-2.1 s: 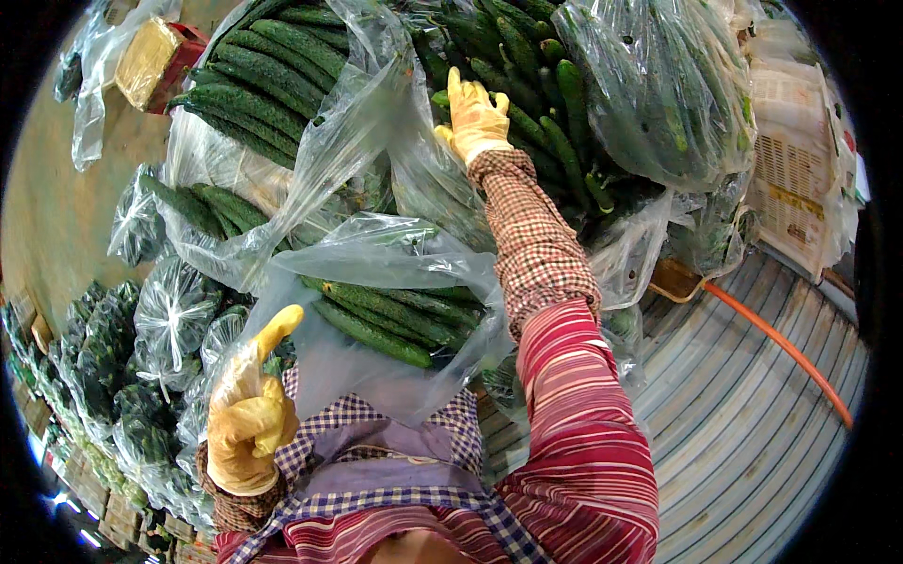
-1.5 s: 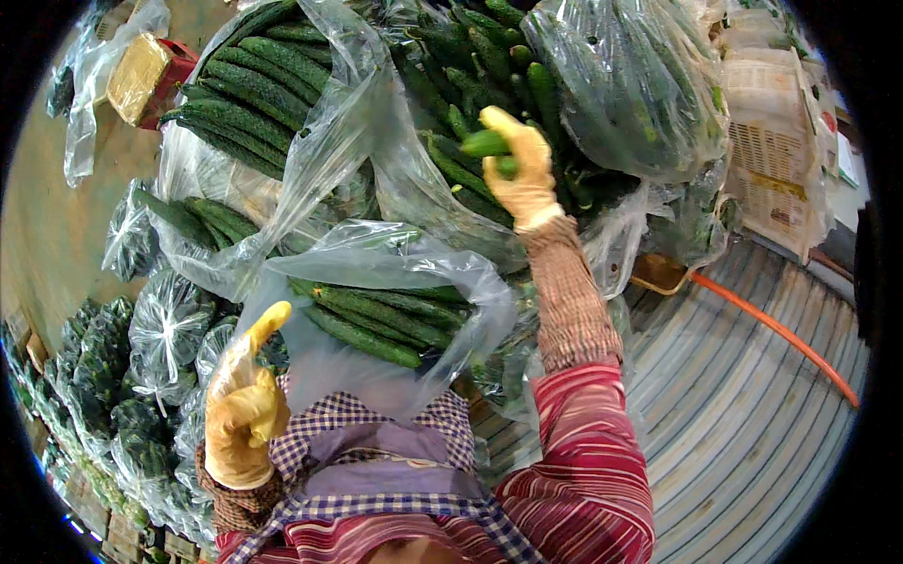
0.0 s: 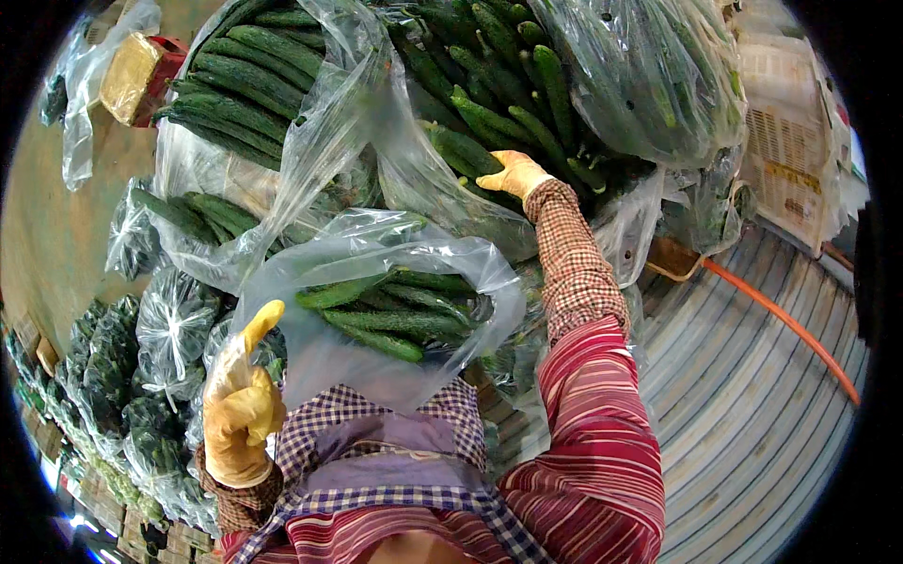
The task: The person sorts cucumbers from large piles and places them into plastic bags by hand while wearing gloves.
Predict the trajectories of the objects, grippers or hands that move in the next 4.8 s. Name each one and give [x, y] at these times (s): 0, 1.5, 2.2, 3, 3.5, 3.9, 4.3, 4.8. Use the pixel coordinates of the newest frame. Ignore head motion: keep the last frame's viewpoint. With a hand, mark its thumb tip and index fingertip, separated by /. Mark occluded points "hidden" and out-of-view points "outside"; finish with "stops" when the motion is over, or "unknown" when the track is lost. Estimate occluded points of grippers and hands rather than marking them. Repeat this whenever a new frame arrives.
clear plastic bag of cucumbers: [381, 307] [392, 318] [394, 308] [403, 303] [368, 345] [357, 334] [374, 316] [381, 307]
long green cucumber: [468, 155] [374, 344] [388, 339] [386, 335] [351, 376] hidden hidden hidden
pair of long green cucumbers: [505, 127] [505, 127] [505, 127] [525, 133] [572, 170] [331, 319] [357, 295] [377, 286]
pair of long green cucumbers: hidden hidden hidden hidden hidden [473, 179] [473, 179] [497, 182]
left hand: [258, 398]/[271, 319] [235, 391]/[234, 309] [252, 369]/[250, 298] [257, 376]/[264, 308] [232, 391]/[255, 307] [225, 405]/[227, 327] [255, 402]/[255, 332] [266, 386]/[275, 319]
right hand: [478, 187]/[486, 159] [469, 199]/[491, 163] [408, 244]/[412, 234] [538, 164]/[549, 135] [581, 163]/[553, 71] [391, 298]/[384, 263] [461, 220]/[476, 211] [432, 185]/[460, 145]

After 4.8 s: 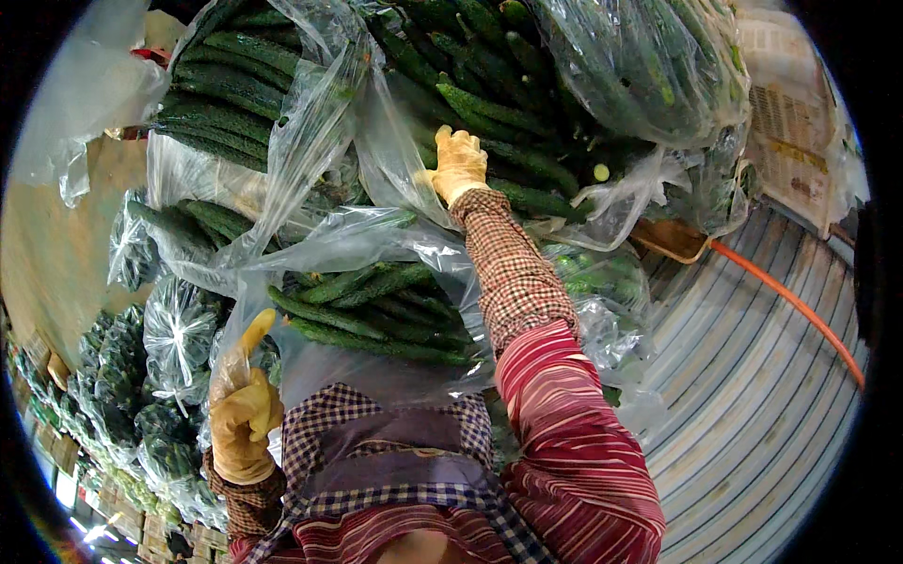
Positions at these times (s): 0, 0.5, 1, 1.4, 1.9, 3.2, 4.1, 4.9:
clear plastic bag of cucumbers: [367, 306] [373, 314] [367, 333] [361, 318] [364, 308] [366, 300] [328, 363] [351, 296]
pair of long green cucumbers: [360, 285] [359, 290] [348, 304] hidden hidden hidden hidden hidden
pair of long green cucumbers: [487, 166] [540, 91] [587, 255] [335, 336] [338, 318] [321, 307] hidden hidden
green cucumber: hidden hidden hidden hidden hidden [523, 59] [250, 366] [347, 303]
left hand: [255, 392]/[263, 324] [256, 403]/[264, 331] [243, 396]/[248, 324] [233, 411]/[227, 340] [237, 388]/[242, 320] [248, 383]/[254, 329] [216, 406]/[226, 334] [248, 393]/[253, 326]
right hand: [422, 174]/[448, 131] [506, 139]/[514, 108] [644, 215]/[543, 121] [382, 332]/[382, 301] [401, 218]/[392, 189] [501, 60]/[534, 46] [281, 381]/[242, 325] [469, 83]/[493, 56]

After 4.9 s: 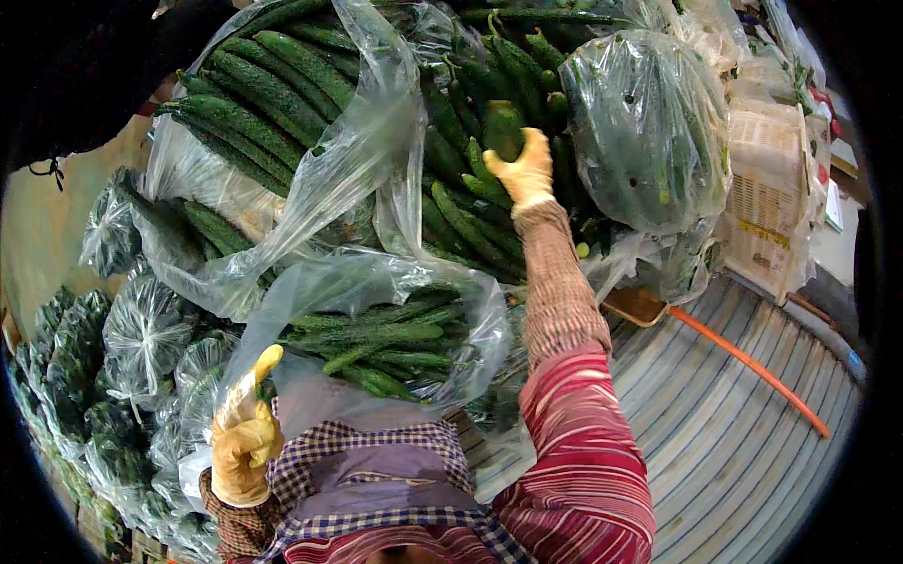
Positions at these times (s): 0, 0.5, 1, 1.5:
clear plastic bag of cucumbers: [378, 341] [358, 366] [375, 359] outside
green cucumber: [374, 347] [366, 370] hidden hidden
long dark green cucumber: [502, 131] [493, 232] [398, 364] outside
left hand: [265, 428]/[269, 358] [253, 428]/[253, 353] [273, 440]/[291, 411] unknown
right hand: [493, 150]/[519, 129] [435, 362]/[405, 260] [492, 343]/[510, 326] [686, 410]/[685, 404]

